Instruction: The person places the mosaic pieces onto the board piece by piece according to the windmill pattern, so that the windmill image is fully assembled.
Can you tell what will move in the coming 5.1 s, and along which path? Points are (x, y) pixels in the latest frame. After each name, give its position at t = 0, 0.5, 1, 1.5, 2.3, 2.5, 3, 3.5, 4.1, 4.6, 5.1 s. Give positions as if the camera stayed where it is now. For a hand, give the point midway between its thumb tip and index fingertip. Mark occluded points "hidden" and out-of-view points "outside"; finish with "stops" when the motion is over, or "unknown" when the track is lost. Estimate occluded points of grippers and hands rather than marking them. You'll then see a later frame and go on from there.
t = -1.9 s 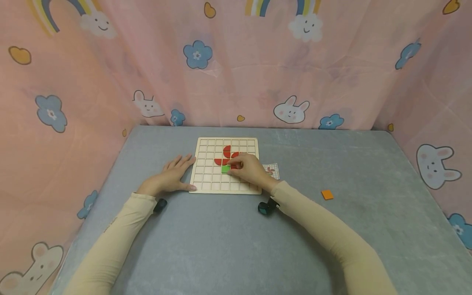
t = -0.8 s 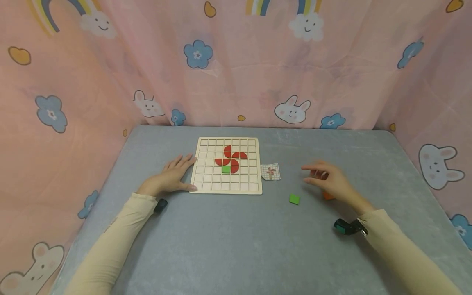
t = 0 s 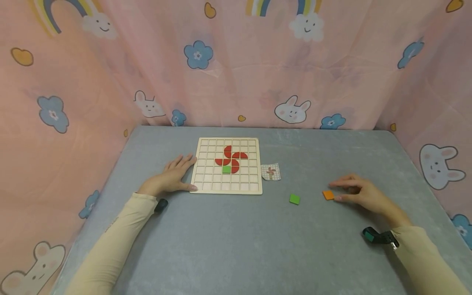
orange square tile: (328, 195) (328, 195) (329, 195) (328, 195) (328, 194) (328, 193) (325, 192) (313, 186) (292, 181) (276, 180) (257, 181)
right hand: (337, 191) (336, 195) (336, 195) (336, 195) (335, 194) (335, 193) (333, 191) (321, 186) (300, 181) (284, 181) (265, 181)

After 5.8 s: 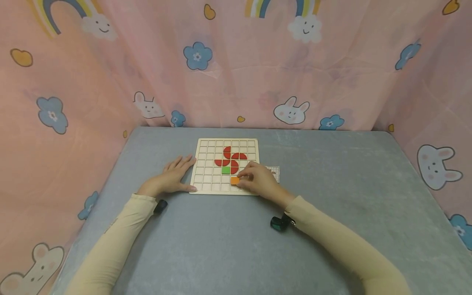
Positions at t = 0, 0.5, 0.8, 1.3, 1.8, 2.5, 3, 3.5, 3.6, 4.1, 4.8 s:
orange square tile: (235, 181) (226, 180) stops
right hand: (244, 180) (235, 179) (234, 178) (234, 178) (234, 178) (234, 178) (245, 177) (281, 184) (287, 187) (300, 198) (300, 200)

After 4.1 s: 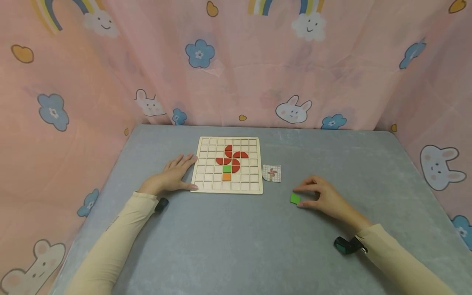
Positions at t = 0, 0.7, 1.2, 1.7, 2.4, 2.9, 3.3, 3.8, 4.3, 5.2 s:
green square tile: (296, 199) (295, 199) (295, 200) (294, 198) (287, 195) (271, 191) (258, 187) (243, 185) (230, 185) (226, 186)
right hand: (301, 198) (302, 200) (302, 200) (302, 199) (294, 196) (279, 192) (266, 187) (251, 184) (238, 183) (234, 185)

